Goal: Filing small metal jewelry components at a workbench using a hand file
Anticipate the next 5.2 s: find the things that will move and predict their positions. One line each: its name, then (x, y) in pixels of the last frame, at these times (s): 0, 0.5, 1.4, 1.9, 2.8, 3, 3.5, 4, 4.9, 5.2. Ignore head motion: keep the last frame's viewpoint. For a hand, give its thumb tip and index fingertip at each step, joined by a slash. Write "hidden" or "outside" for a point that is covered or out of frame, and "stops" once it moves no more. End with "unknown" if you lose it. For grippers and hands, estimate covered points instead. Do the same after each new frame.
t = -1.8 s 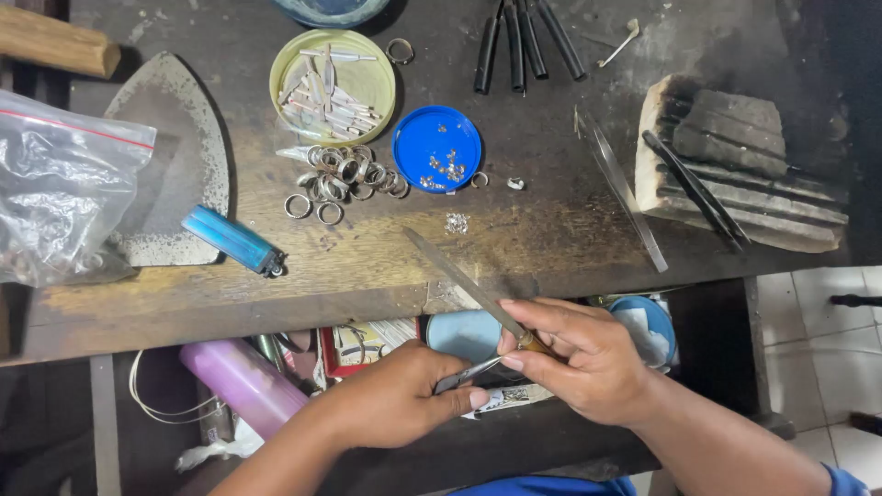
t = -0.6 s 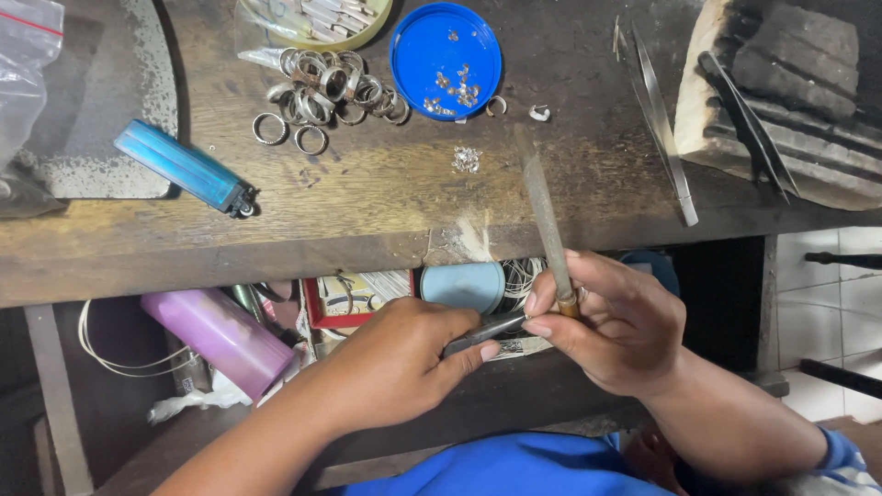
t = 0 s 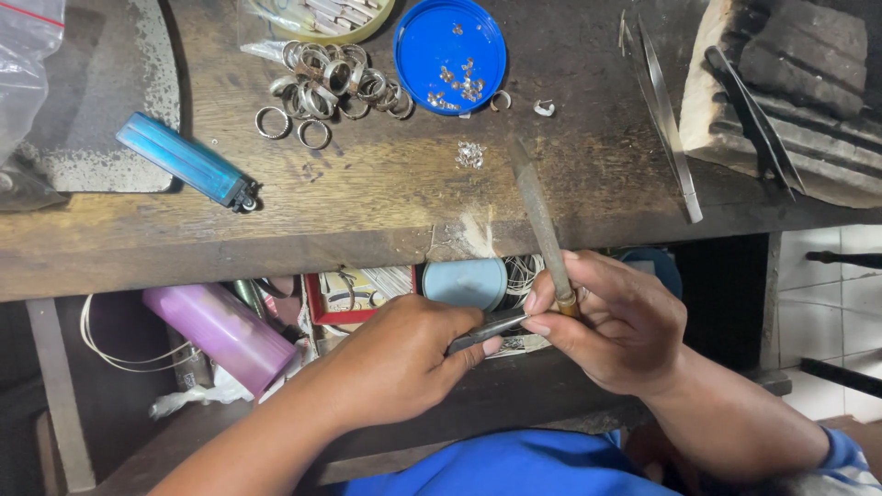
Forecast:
flat metal file with wooden handle: (551, 252) (536, 250) (542, 225) (559, 337) (539, 302) (553, 341) (539, 333) (550, 262) (540, 276) (536, 279)
small needle-nose pliers: (469, 339) (467, 338) (453, 306) (467, 298) (473, 301) (477, 300) (477, 298) (484, 337) (477, 347) (476, 347)
left hand: (497, 349)/(471, 349) (494, 348)/(463, 355) (483, 308)/(446, 336) (493, 294)/(463, 331) (502, 295)/(490, 332) (504, 293)/(480, 334) (502, 291)/(485, 331) (508, 348)/(481, 360) (507, 363)/(473, 369) (505, 360)/(473, 363)
right hand: (534, 321)/(576, 260) (531, 317)/(560, 258) (531, 292)/(558, 225) (577, 367)/(562, 315) (548, 326)/(539, 274) (571, 374)/(558, 323) (554, 363)/(541, 317) (543, 324)/(561, 263) (536, 331)/(560, 286) (534, 330)/(557, 286)

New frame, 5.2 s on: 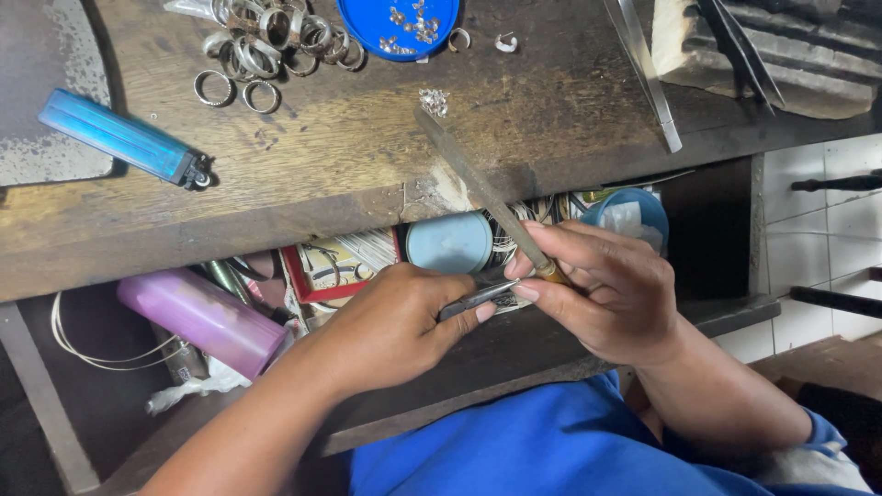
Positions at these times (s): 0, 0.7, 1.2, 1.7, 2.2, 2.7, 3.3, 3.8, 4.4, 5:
flat metal file with wooden handle: (513, 227) (554, 268) (524, 252) (519, 242) (522, 243) (518, 243) (541, 196) (499, 201) (502, 205) (517, 193)
small needle-nose pliers: (460, 304) (435, 252) (435, 251) (435, 252) (436, 250) (434, 252) (440, 262) (450, 285) (451, 292) (434, 260)
left hand: (491, 314)/(460, 322) (463, 249)/(429, 281) (462, 248)/(430, 281) (460, 248)/(438, 278) (459, 250)/(439, 277) (460, 249)/(436, 280) (450, 268)/(430, 279) (476, 285)/(443, 299) (487, 297)/(442, 312) (459, 258)/(428, 288)
right hand: (516, 280)/(534, 230) (572, 285)/(547, 242) (544, 273)/(516, 230) (543, 265)/(514, 222) (543, 263)/(514, 221) (540, 262)/(513, 222) (566, 238)/(551, 181) (506, 270)/(519, 197) (510, 264)/(526, 198) (534, 262)/(538, 189)

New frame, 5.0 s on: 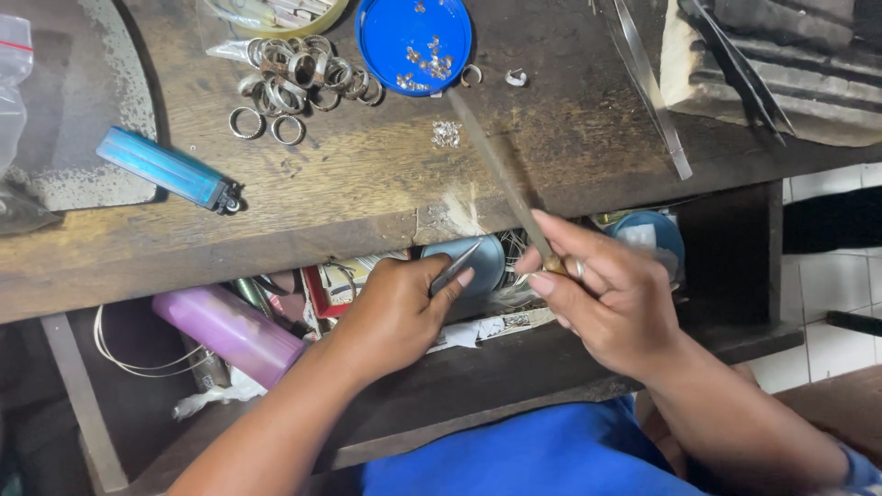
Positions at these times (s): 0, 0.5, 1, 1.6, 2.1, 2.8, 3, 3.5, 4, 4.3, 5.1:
flat metal file with wooden handle: (524, 216) (540, 304) (533, 296) (515, 271) (510, 271) (544, 290) (528, 297) (508, 225) (499, 240) (495, 238) (537, 288)
small needle-nose pliers: (444, 278) (447, 273) (447, 276) (447, 275) (448, 276) (449, 276) (447, 276) (455, 300) (455, 314) (455, 312) (440, 272)
left hand: (468, 277)/(438, 305) (472, 268)/(449, 299) (475, 271)/(462, 301) (476, 273)/(459, 305) (481, 276)/(457, 308) (477, 274)/(466, 304) (476, 273)/(450, 309) (482, 304)/(457, 318) (484, 324)/(462, 331) (485, 322)/(460, 329) (461, 264)/(441, 299)
right hand: (540, 283)/(544, 213) (561, 327)/(536, 286) (551, 317)/(530, 275) (534, 293)/(514, 250) (527, 293)/(509, 250) (561, 308)/(540, 264) (545, 319)/(526, 275) (521, 281)/(523, 221) (510, 293)/(520, 241) (508, 294)/(516, 239) (557, 300)/(529, 270)

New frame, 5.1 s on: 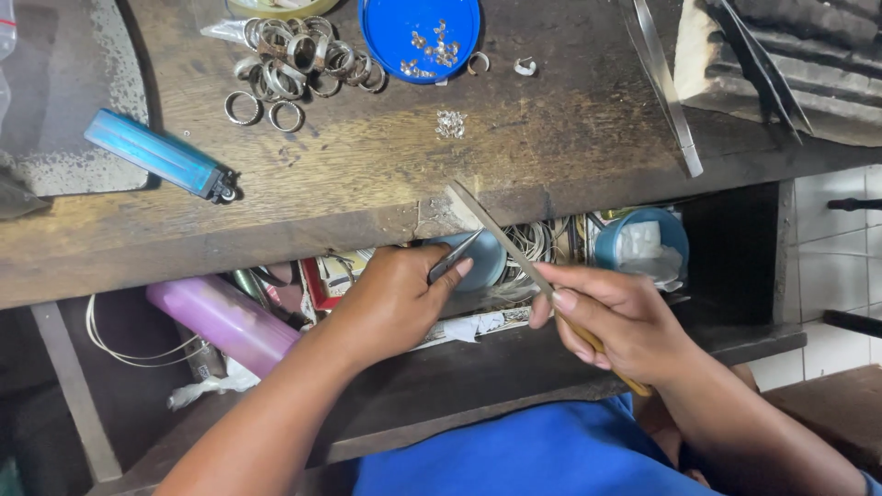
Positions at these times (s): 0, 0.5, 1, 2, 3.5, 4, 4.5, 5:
flat metal file with wooden handle: (542, 284) (537, 259) (510, 225) (571, 125) (517, 89) (514, 106) (564, 66) (529, 75)
small needle-nose pliers: (442, 266) (441, 267) (453, 296) (459, 300) (460, 302) (464, 296) (465, 300) (457, 293)
left hand: (465, 258)/(443, 293) (464, 265)/(443, 294) (462, 305)/(460, 301) (496, 301)/(456, 325) (498, 305)/(452, 332) (486, 303)/(450, 309) (475, 307)/(456, 300) (461, 304)/(446, 294)
right hand: (562, 297)/(534, 265) (559, 270)/(529, 239) (507, 281)/(506, 205) (550, 149)/(543, 94) (506, 162)/(523, 75) (507, 173)/(513, 88) (540, 161)/(579, 90) (522, 159)/(538, 89)

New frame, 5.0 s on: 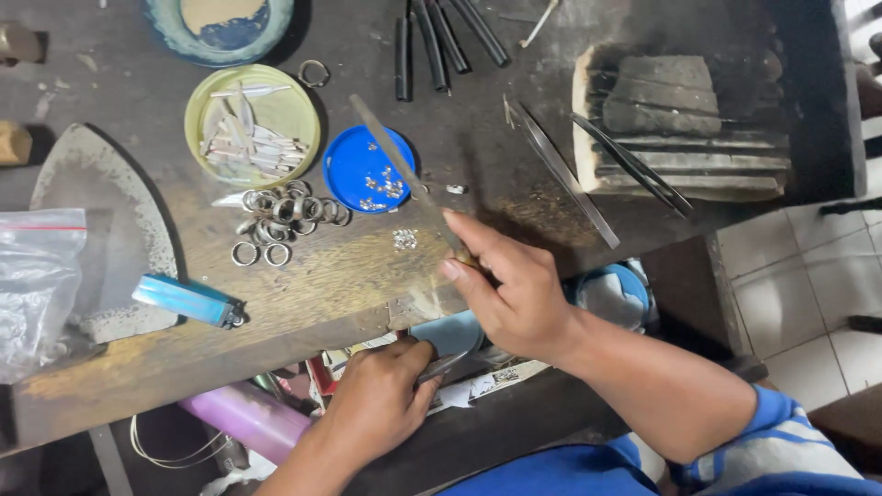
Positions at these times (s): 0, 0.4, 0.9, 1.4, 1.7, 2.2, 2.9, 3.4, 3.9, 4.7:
flat metal file with wooden handle: (436, 218) (481, 193) (505, 164) (516, 183) stops
small needle-nose pliers: (431, 369) (431, 370) (436, 371) (433, 377) (439, 380) (437, 379) (438, 380) (424, 376) (411, 362) (420, 354)
left hand: (436, 379)/(422, 372) (429, 381)/(414, 373) (428, 385)/(418, 369) (433, 391)/(422, 371) (435, 393)/(422, 375) (434, 392)/(423, 376) (435, 390)/(431, 372) (434, 373)/(433, 368) (432, 351)/(415, 371) (432, 354)/(424, 347)
right hand: (450, 268)/(452, 217) (478, 236)/(482, 180) (535, 201)/(500, 165) (464, 234)/(441, 226) (462, 234)/(455, 228) (446, 239)/(449, 244) (441, 232)/(444, 243) (461, 263)/(468, 271) (457, 260)/(468, 237) (440, 294)/(451, 265)

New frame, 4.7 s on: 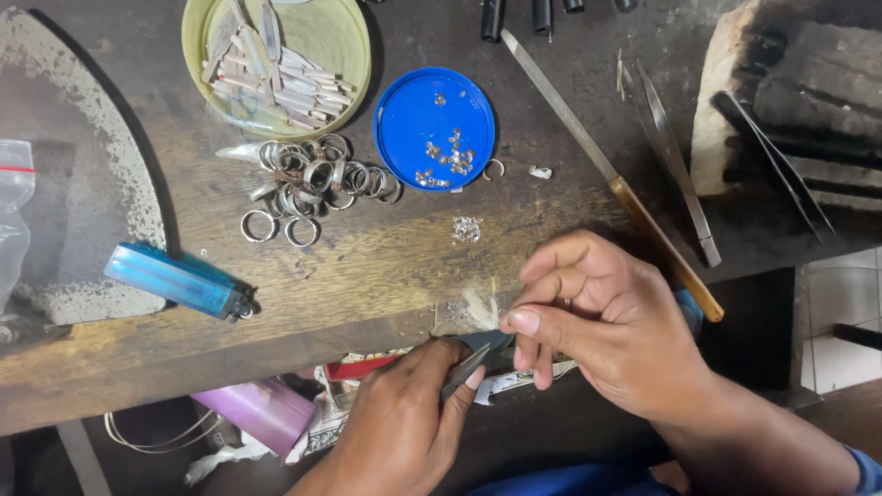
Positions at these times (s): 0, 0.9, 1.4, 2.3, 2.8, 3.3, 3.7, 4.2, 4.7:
flat metal file with wooden handle: (609, 174) (609, 174) (609, 174) (609, 174) (609, 174) (609, 174) (609, 174) (613, 176) (603, 294)
small needle-nose pliers: (460, 373) (457, 370) (451, 376) (450, 389) (451, 395) (450, 400) (450, 394) (448, 353) (457, 351)
left hand: (478, 376)/(464, 363) (462, 378)/(443, 376) (475, 375)/(450, 397) (480, 395)/(465, 399) (481, 401)/(452, 418) (484, 407)/(456, 414) (481, 399)/(456, 410) (470, 358)/(439, 384) (476, 354)/(457, 365)
right hand: (511, 319)/(526, 280) (493, 339)/(506, 301) (500, 347)/(483, 326) (497, 379)/(482, 366) (495, 383)/(487, 373) (499, 389)/(489, 381) (500, 388)/(489, 375) (604, 209)/(610, 181) (642, 372)/(627, 320)

